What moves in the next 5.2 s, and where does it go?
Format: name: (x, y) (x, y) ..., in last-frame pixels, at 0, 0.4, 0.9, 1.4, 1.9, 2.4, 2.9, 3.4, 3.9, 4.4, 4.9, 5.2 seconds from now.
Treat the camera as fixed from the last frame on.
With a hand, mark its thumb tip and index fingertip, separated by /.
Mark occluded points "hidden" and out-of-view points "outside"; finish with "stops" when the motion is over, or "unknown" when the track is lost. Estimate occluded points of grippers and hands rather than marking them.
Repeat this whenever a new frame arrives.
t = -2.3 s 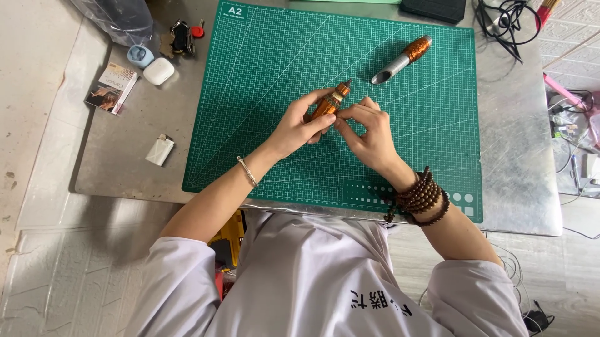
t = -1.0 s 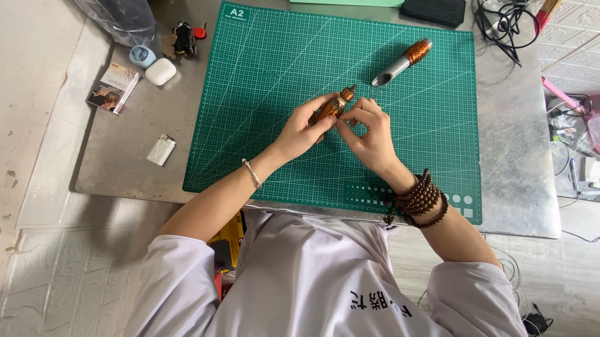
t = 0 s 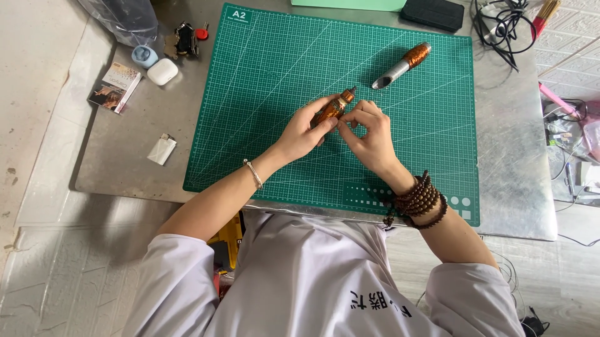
copper-wound motor rotor: (334, 109) (334, 108) (334, 107) (333, 107) (331, 109) (332, 105) (330, 106) (333, 108) (334, 110) (329, 103) (328, 100) (325, 98)
left hand: (334, 121)/(341, 97) (335, 119)/(342, 97) (334, 115)/(341, 95) (331, 113)/(341, 95) (324, 110)/(340, 95) (326, 113)/(337, 91) (322, 114)/(336, 89) (325, 111)/(341, 91) (322, 108)/(341, 92) (327, 107)/(335, 87) (322, 103)/(333, 80) (322, 101)/(328, 78)
right hand: (339, 122)/(339, 127) (340, 122)/(341, 128) (339, 121)/(341, 126) (337, 121)/(338, 124) (338, 121)/(338, 124) (339, 123)/(338, 127) (339, 123)/(339, 127) (339, 121)/(340, 127) (340, 121)/(341, 127) (345, 118)/(344, 124) (350, 113)/(350, 121) (351, 113)/(353, 121)

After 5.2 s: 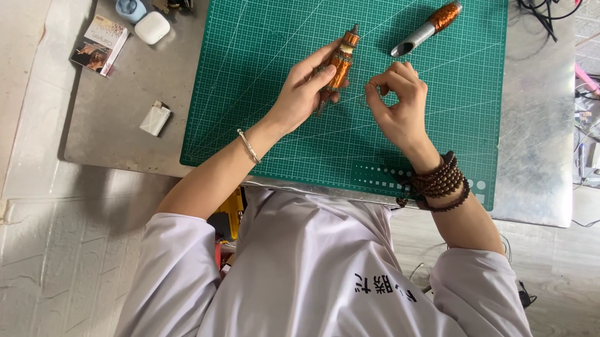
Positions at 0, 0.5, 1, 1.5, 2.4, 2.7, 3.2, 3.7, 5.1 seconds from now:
copper-wound motor rotor: (339, 66) (341, 68) (343, 77) (351, 78) (349, 79) (349, 79) (349, 78) (346, 79) (345, 82)
left hand: (336, 69)/(345, 40) (336, 75)/(346, 42) (342, 83)/(357, 55) (345, 76)/(357, 52) (344, 84)/(358, 63) (343, 83)/(358, 63) (343, 83)/(358, 63) (339, 89)/(357, 68) (335, 86)/(356, 66)
right hand: (369, 83)/(370, 93) (366, 85)/(367, 95) (357, 92)/(356, 98) (357, 94)/(354, 99) stops

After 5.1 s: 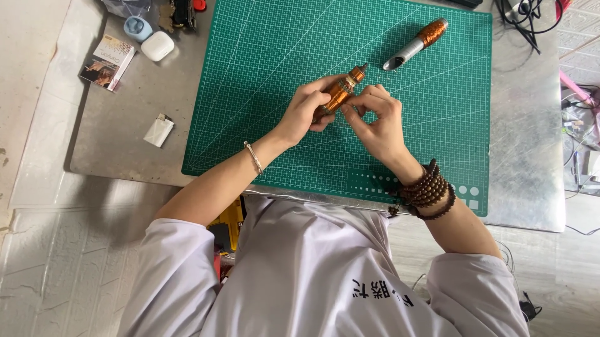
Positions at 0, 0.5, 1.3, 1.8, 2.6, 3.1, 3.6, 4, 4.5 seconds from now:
copper-wound motor rotor: (338, 94) (340, 90) (338, 88) (340, 92) (339, 85) (334, 76) stops
left hand: (329, 97)/(349, 79) (332, 95)/(349, 74) (331, 94)/(348, 71) (334, 92)/(349, 77) (342, 96)/(345, 73) (336, 86)/(345, 68) (336, 87)/(341, 63) (335, 87)/(340, 62) (336, 85)/(338, 58)
right hand: (345, 106)/(344, 111) (346, 105)/(346, 110) (345, 109)/(345, 114) (345, 106)/(344, 112) (349, 100)/(346, 104) (364, 97)/(354, 93) (333, 117)/(343, 100) (351, 100)/(346, 102) (356, 93)/(355, 102)

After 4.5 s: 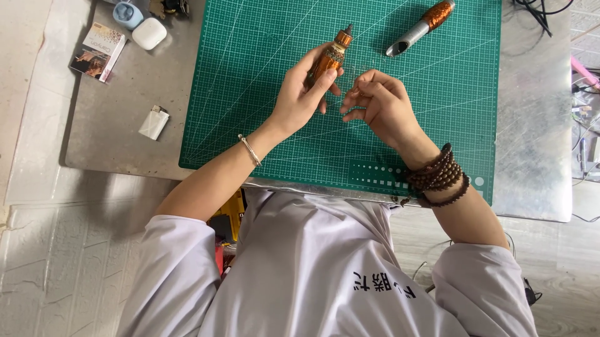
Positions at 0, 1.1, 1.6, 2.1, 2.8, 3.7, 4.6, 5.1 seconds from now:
left hand: (336, 73)/(339, 44) (334, 73)/(341, 47) (337, 76)/(343, 49) (340, 80)/(347, 54) (339, 78)/(343, 54) (335, 75)/(339, 48) (333, 74)/(335, 43) (334, 76)/(336, 45)
right hand: (358, 81)/(357, 91) (358, 88)/(356, 78) (362, 88)/(355, 82) (364, 86)/(359, 104) (361, 89)/(360, 80) (352, 104)/(348, 89) (352, 99)/(345, 104) (351, 100)/(345, 104)

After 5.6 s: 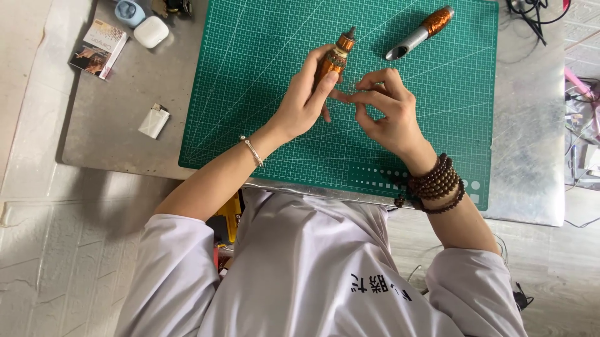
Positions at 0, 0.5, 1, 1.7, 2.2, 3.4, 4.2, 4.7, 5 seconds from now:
right hand: (358, 97)/(348, 96) (350, 95)/(355, 74) (358, 96)/(356, 78) (354, 97)/(352, 95) (353, 109)/(349, 109) (348, 107)/(346, 109) (342, 113)/(345, 110) (358, 101)/(345, 96) (362, 102)/(344, 100)

